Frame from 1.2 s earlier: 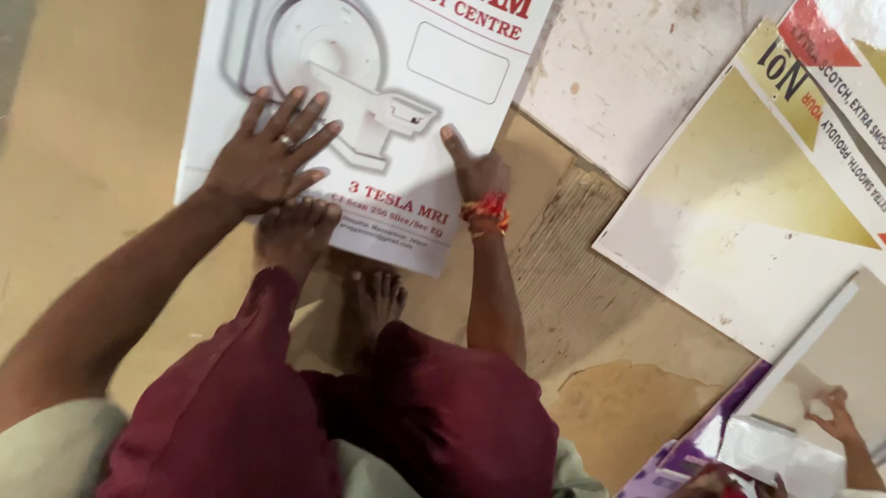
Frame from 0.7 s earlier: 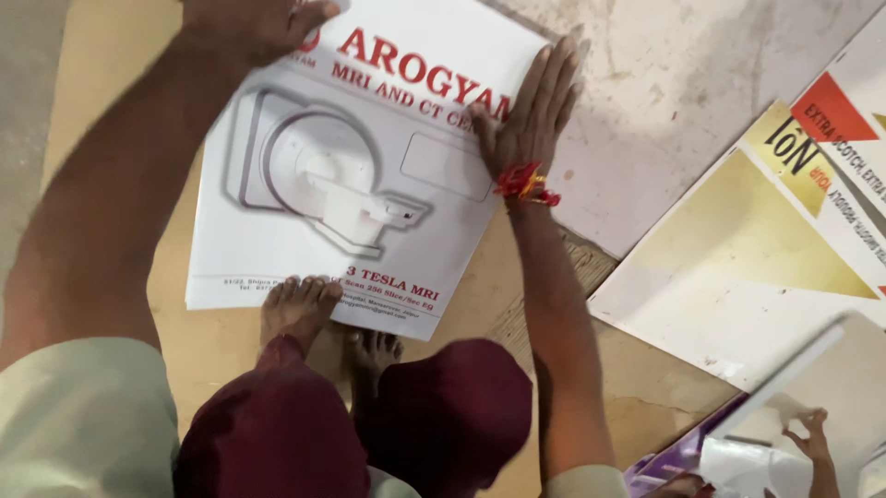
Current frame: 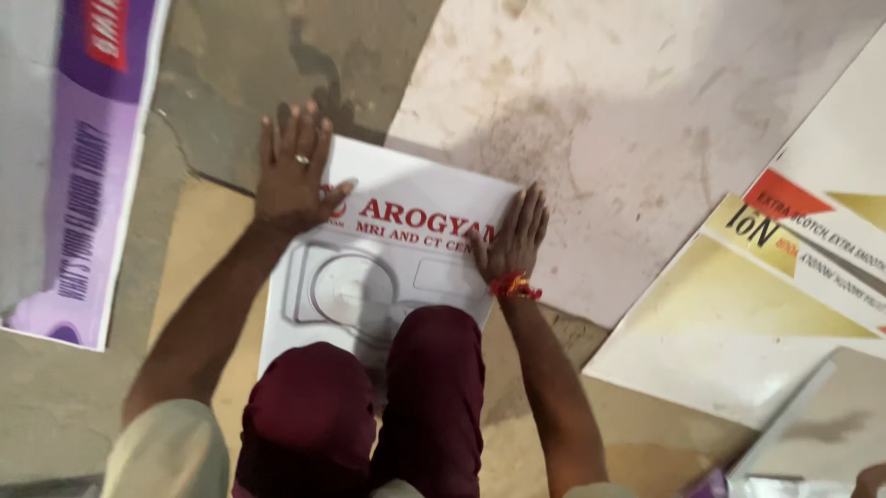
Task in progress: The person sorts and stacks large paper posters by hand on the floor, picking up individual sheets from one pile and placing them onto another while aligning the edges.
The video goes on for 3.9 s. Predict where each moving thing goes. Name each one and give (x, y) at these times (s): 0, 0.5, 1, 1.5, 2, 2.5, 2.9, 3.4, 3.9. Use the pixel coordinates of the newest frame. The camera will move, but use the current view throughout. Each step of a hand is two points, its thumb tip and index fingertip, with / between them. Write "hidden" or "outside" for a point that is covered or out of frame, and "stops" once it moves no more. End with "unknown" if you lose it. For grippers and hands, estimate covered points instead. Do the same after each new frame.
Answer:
white Arogyam MRI poster: (381, 277) (382, 275) (402, 247) (395, 255) (392, 274) (388, 282) (384, 310) (384, 307) (374, 314)
left hand: (352, 179)/(321, 118) (351, 223)/(320, 159) (350, 247)/(321, 184) (333, 284)/(300, 223) (320, 335)/(288, 275) (310, 364)/(285, 305) (312, 393)/(273, 339) (314, 398)/(272, 344) (320, 402)/(291, 348)
right hand: (468, 226)/(525, 190) (460, 239)/(516, 201) (460, 262)/(513, 227) (448, 294)/(499, 261) (450, 332)/(498, 299) (437, 373)/(478, 342) (439, 385)/(477, 354) (405, 397)/(443, 362) (351, 401)/(372, 359)

